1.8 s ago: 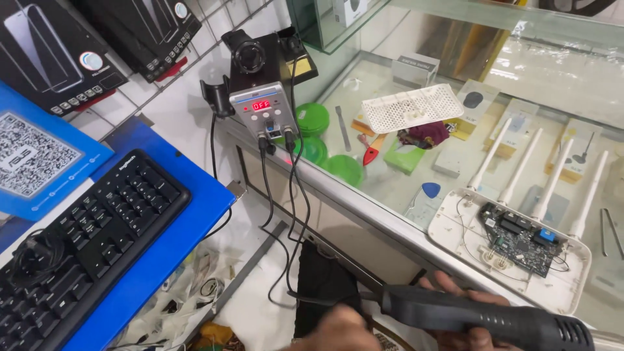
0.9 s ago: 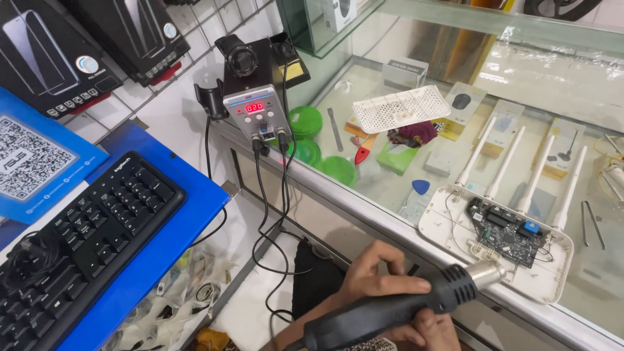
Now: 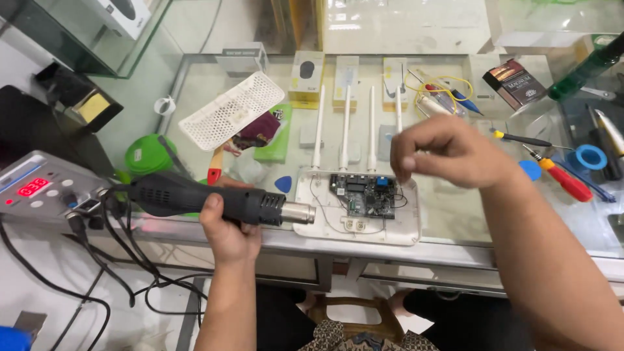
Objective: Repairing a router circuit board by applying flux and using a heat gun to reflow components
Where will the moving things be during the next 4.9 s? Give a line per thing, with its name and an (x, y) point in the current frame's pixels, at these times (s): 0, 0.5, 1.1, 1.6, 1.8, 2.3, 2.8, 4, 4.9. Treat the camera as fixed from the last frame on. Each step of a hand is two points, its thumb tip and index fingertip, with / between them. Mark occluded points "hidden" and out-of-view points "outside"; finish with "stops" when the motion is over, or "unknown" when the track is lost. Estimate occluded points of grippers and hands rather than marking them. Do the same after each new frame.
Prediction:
black heat gun: (219, 202) (249, 190) (254, 198) (255, 203) (272, 210) (270, 207) (276, 246) (45, 221) outside
left hand: (213, 195)/(244, 187) (245, 182)/(277, 177) (246, 197)/(275, 184) (261, 203)/(282, 188) (263, 211)/(284, 194) (269, 227)/(274, 187) (239, 240)/(209, 216) (93, 276)/(57, 265) (18, 219)/outside
right hand: (393, 158)/(396, 172) (387, 192)/(383, 207) (425, 155)/(429, 178) (411, 252)/(396, 269) (408, 246)/(394, 267) (407, 238)/(406, 261) (270, 247)/(260, 232) (74, 197)/(80, 172) (77, 177)/(17, 154)

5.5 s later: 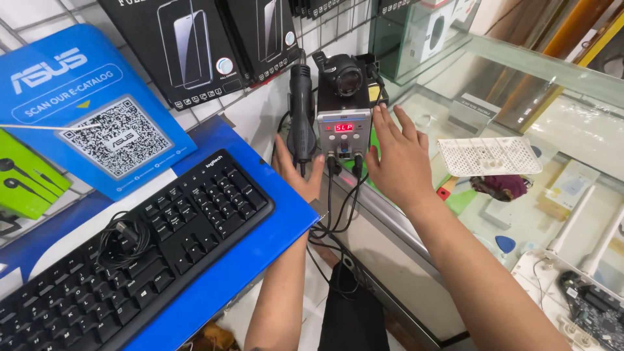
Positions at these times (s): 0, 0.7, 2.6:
left hand: (323, 158)/(277, 136) (342, 158)/(315, 123) (497, 277)/(503, 274)

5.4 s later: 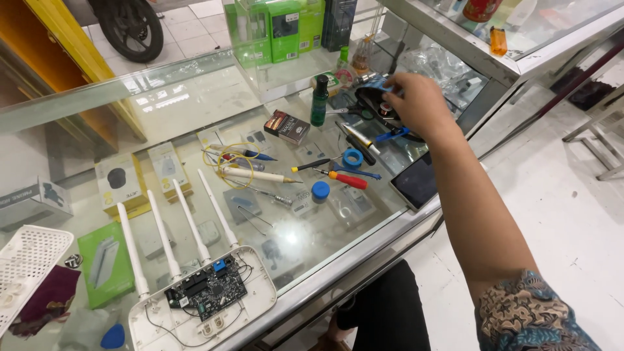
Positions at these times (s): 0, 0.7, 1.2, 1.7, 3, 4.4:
small tub of yellow flux: hidden hidden (344, 232) outside (305, 319) (310, 232)
flux tub lid with green label: hidden hidden (351, 227) (274, 347) (281, 316) (109, 259)
maroon cloth: (51, 297) (51, 297) (51, 297) (51, 297) (51, 297) (57, 280)
right hand: (383, 97)/(381, 89) (325, 87)/(332, 68) (341, 240)/(334, 193) outside/(267, 316) (305, 350)/(308, 295) (315, 262)/(308, 206)

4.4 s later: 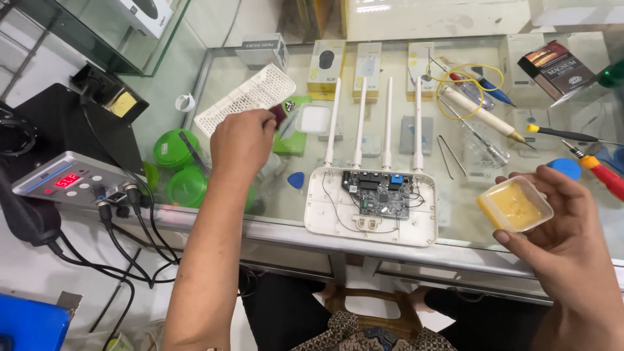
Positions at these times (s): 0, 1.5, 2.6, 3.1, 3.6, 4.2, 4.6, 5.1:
small tub of yellow flux: (514, 205) (480, 210) stops
red and yellow screwdriver: (602, 175) (602, 175) (614, 180) (567, 185) (500, 242) (495, 183) (421, 116) (447, 115)
maroon cloth: (277, 115) (253, 103) stops
left hand: (271, 123)/(273, 125) (267, 112)/(274, 117) (278, 109)/(282, 113) (278, 114)/(281, 126) (287, 119)/(289, 127) (289, 120)/(289, 129) (290, 123)/(291, 133) (296, 124)/(295, 136)
right hand: (503, 238)/(543, 175) outside outside (583, 174)/(573, 160) (503, 222)/(486, 229) (494, 175)/(488, 173) (411, 116)/(406, 97) (431, 110)/(443, 93)

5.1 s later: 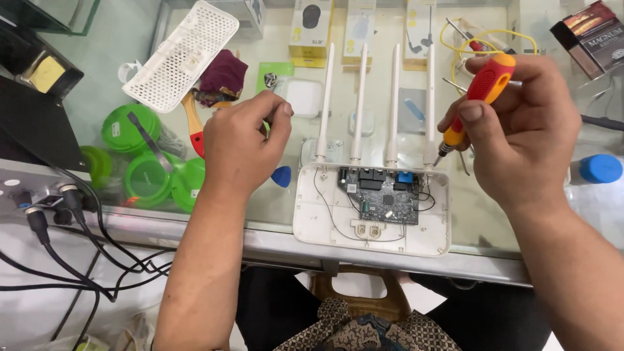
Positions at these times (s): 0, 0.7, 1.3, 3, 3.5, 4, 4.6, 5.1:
small tub of yellow flux: (499, 211) (499, 211) (499, 211) (499, 211) (499, 211) (499, 211) (563, 153) (433, 101)
red and yellow screwdriver: (478, 99) (481, 94) (478, 97) (594, 79) stops
flat metal spatula: (149, 141) (149, 141) (149, 141) hidden hidden hidden (160, 179) (357, 77)
left hand: (281, 107)/(280, 122) (282, 110)/(284, 121) (283, 110)/(282, 122) (286, 142)/(280, 135) (161, 138)/(138, 150) (157, 116)/(139, 112) (150, 203)/(150, 194) (367, 134)/(369, 83)
right hand: (468, 97)/(482, 71) (474, 89)/(485, 68) (468, 94)/(483, 69) (523, 116)/(514, 111) (519, 323)/(495, 303) outside (540, 192)/(578, 125) (411, 137)/(449, 70)

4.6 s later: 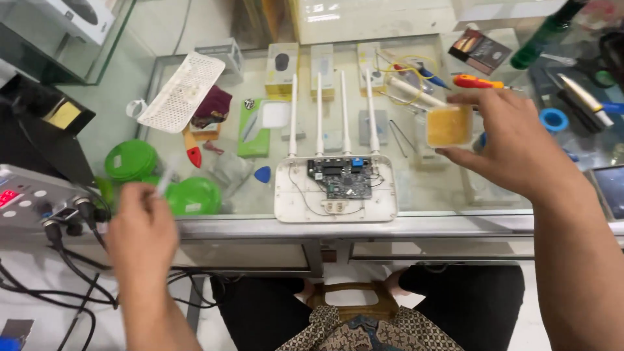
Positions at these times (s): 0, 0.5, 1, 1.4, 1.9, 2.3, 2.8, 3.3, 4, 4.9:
small tub of yellow flux: (449, 126) (358, 102) (350, 111) (346, 121) (346, 121) (344, 125) (345, 126) (345, 126) (370, 86) (364, 67)
flat metal spatula: (164, 181) (300, 83) (313, 106) (316, 106) (319, 108) (317, 107) (317, 107) (320, 109) (255, 82) (246, 146)
left hand: (157, 196)/(156, 191) (308, 115)/(305, 85) (322, 96)/(336, 117) (332, 101)/(338, 121) (335, 101)/(338, 123) (333, 97)/(334, 125) (335, 94)/(327, 128) (334, 95)/(331, 130) (240, 80)/(274, 76) (243, 169)/(240, 143)
right hand: (442, 155)/(454, 106) (349, 127)/(362, 78) (345, 133)/(350, 75) (342, 142)/(341, 84) (342, 143)/(341, 86) (340, 148)/(338, 90) (340, 148)/(337, 90) (340, 148)/(336, 90) (363, 112)/(378, 63) (349, 76)/(370, 42)

